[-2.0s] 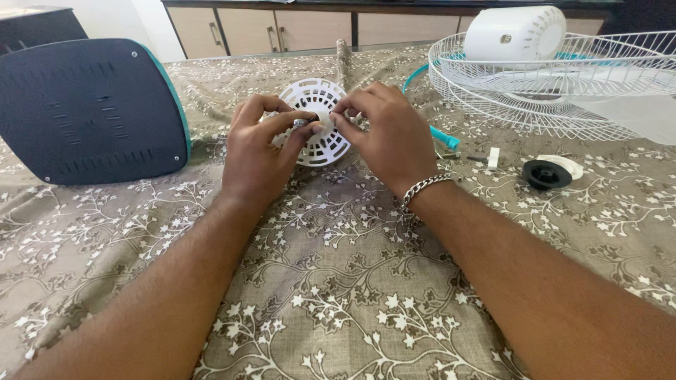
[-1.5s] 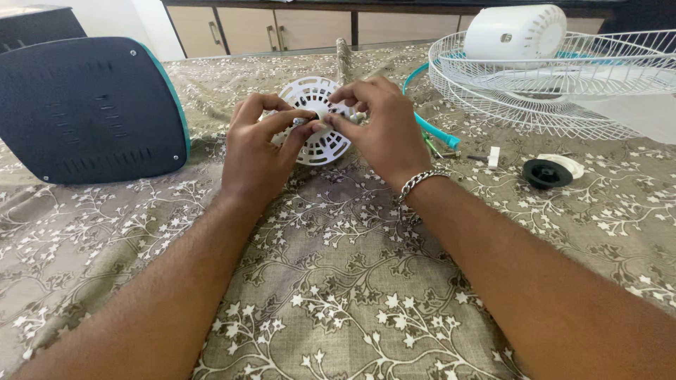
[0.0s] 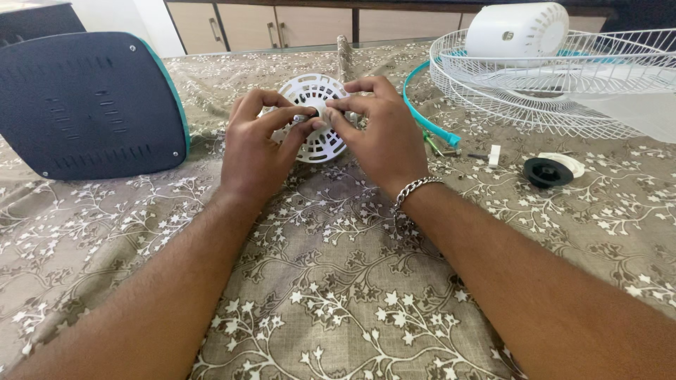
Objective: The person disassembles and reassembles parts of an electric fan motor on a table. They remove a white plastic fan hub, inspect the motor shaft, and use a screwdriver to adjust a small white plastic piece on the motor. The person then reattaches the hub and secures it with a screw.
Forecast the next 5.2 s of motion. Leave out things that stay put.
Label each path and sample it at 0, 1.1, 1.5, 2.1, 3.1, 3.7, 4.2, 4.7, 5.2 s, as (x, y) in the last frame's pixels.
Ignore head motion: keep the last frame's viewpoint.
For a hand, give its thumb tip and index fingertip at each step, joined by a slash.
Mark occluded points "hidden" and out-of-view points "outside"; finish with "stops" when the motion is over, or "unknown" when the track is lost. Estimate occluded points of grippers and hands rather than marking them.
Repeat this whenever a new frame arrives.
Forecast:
green-handled screwdriver: (431, 142) (431, 142) (431, 142) (431, 142) (431, 142) (422, 132) (418, 126) (405, 46) (364, 83)
right hand: (330, 114)/(331, 106) (332, 119)/(340, 117) (330, 117)/(335, 111) (332, 115)/(334, 112) (329, 117)/(339, 111) (344, 83)/(360, 83) (413, 141)/(424, 128) (394, 57)/(395, 52) (356, 95)/(364, 82)

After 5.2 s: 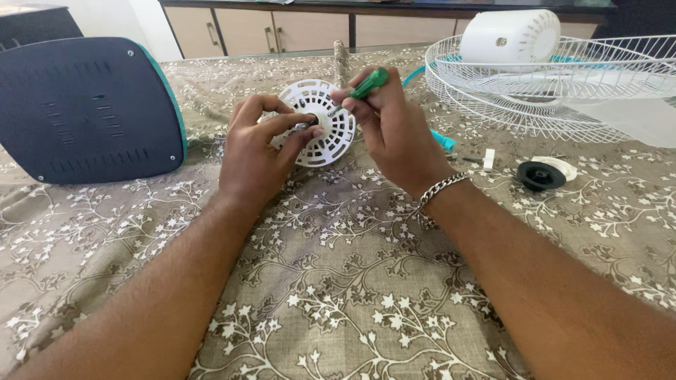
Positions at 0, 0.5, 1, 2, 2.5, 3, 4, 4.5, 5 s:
green-handled screwdriver: (361, 90) (356, 93) (345, 90) (326, 103) (362, 79) (354, 89) hidden hidden hidden
right hand: (353, 101)/(361, 88) (346, 105)/(356, 89) (335, 104)/(344, 86) (311, 111)/(294, 72) (350, 89)/(361, 67) (343, 97)/(351, 76) (305, 120)/(277, 92) (312, 130)/(289, 108) (315, 129)/(300, 103)

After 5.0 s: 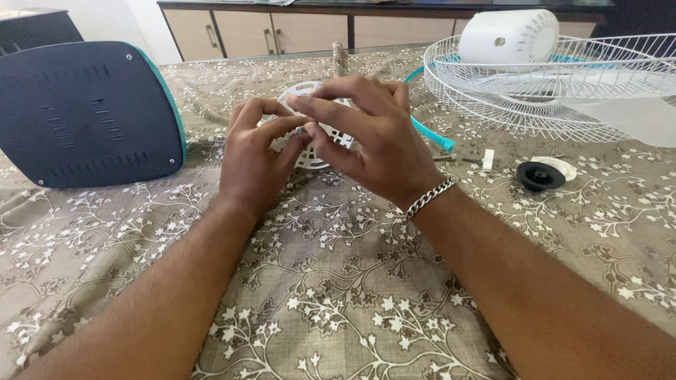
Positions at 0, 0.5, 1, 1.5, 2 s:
right hand: (313, 131)/(298, 105) (321, 117)/(305, 79) (312, 117)/(296, 83) (316, 113)/(290, 78) (318, 115)/(295, 89)

